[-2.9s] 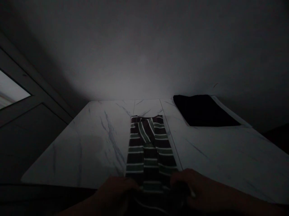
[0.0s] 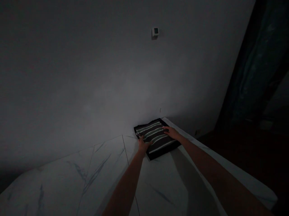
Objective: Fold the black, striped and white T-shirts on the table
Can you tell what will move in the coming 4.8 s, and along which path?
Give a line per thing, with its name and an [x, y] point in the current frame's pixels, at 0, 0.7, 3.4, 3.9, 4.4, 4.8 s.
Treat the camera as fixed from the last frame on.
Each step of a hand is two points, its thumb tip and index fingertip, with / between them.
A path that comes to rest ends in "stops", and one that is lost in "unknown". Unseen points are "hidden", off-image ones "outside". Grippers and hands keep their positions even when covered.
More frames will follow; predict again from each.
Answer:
striped T-shirt: [155, 136] [158, 137] [158, 137] [155, 138] [155, 138] [136, 176]
black T-shirt: [167, 148] [167, 148] [167, 148] [169, 128] [167, 129] [151, 157]
white T-shirt with dark lettering: [177, 128] [177, 128] [177, 128] [175, 127] [173, 130] [156, 168]
left hand: [152, 141]/[144, 133] [155, 136]/[150, 132] unknown
right hand: [164, 131]/[160, 127] [153, 133]/[152, 128] [173, 164]/[172, 162] [168, 133]/[176, 133] [166, 137]/[172, 137] [150, 177]/[157, 174]

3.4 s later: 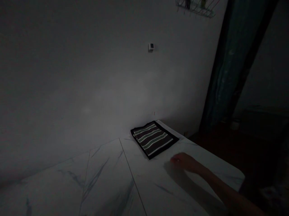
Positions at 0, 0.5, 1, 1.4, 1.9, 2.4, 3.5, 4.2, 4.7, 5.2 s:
striped T-shirt: [153, 139] [151, 140] [151, 140] [135, 177] outside outside outside outside stops
black T-shirt: [169, 137] [163, 130] [161, 131] [150, 156] [124, 206] outside outside outside outside outside
white T-shirt with dark lettering: [170, 130] [169, 128] [167, 131] [158, 163] outside hidden hidden hidden hidden hidden
right hand: [170, 160]/[168, 160] [163, 134]/[169, 134] [161, 137]/[166, 138] [150, 174]/[156, 172] outside [109, 200]/[108, 196] unknown

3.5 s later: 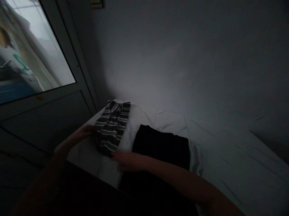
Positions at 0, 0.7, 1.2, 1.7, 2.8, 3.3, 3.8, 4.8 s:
striped T-shirt: [112, 126] [132, 139] stops
black T-shirt: [158, 156] [157, 173] [159, 87] [116, 124] [96, 143] stops
black T-shirt: hidden hidden [167, 176] [167, 176] [170, 173] [153, 73] [118, 126] [117, 144]
black T-shirt: hidden hidden hidden hidden hidden [168, 173] [168, 173] [162, 151]
left hand: [94, 129]/[94, 128] [144, 135]/[147, 133] [120, 48]/[121, 41] [86, 127]/[83, 127] [147, 133]/[149, 132] [114, 55]/[114, 52] unknown

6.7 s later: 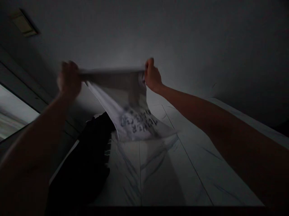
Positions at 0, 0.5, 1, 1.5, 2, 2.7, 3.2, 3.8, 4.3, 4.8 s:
white T-shirt with dark lettering: [129, 105] [61, 129] [91, 159] [91, 159] [91, 159] [88, 159] [84, 160] [145, 166] [157, 163] [163, 167]
right hand: [148, 73]/[147, 68] [77, 146]/[69, 137] [116, 181]/[110, 173] [173, 134]/[169, 127] [176, 136]/[174, 130] [177, 133]/[175, 126] [165, 133]/[162, 133] [160, 128]/[159, 131] [177, 130]/[178, 132] [186, 135]/[185, 132]

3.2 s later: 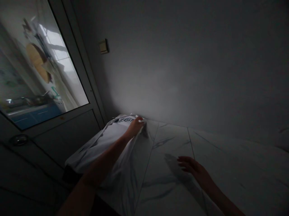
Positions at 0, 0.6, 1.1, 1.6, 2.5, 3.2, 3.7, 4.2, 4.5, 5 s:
white T-shirt with dark lettering: [108, 150] [151, 184] [164, 189] [169, 197] [176, 174] [239, 143] [190, 132] [191, 137] [194, 137] [192, 140]
left hand: [144, 124]/[144, 123] [188, 164]/[186, 165] [162, 138]/[166, 135] [143, 136]/[143, 137] [154, 97]/[153, 99] [166, 122]/[165, 124] [166, 124]/[167, 124] [180, 143]/[179, 142] [175, 136]/[176, 141] [175, 142]/[183, 141]
right hand: [182, 161]/[178, 159] [178, 153]/[176, 155] [199, 166]/[200, 169] [211, 178]/[211, 173] [203, 129]/[208, 132] [252, 131]/[252, 135] [213, 136]/[207, 132] [192, 145]/[193, 145] [198, 145]/[195, 145] [187, 146]/[190, 144]

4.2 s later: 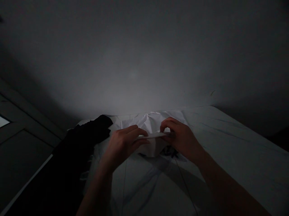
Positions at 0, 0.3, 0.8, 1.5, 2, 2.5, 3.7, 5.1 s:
white T-shirt with dark lettering: [151, 135] [153, 136] [153, 138] [145, 134] [145, 134] [146, 134] [141, 63] [163, 197]
left hand: [148, 139]/[147, 138] [140, 133]/[143, 137] [144, 137]/[151, 133] [105, 113]/[107, 114] [105, 113]/[109, 109] [105, 112]/[108, 109] outside/[60, 8] unknown
right hand: [161, 133]/[161, 134] [165, 132]/[162, 133] [156, 138]/[158, 134] [173, 128]/[175, 126] [173, 123]/[174, 131] [181, 122]/[176, 124] outside [232, 84]/[229, 94]

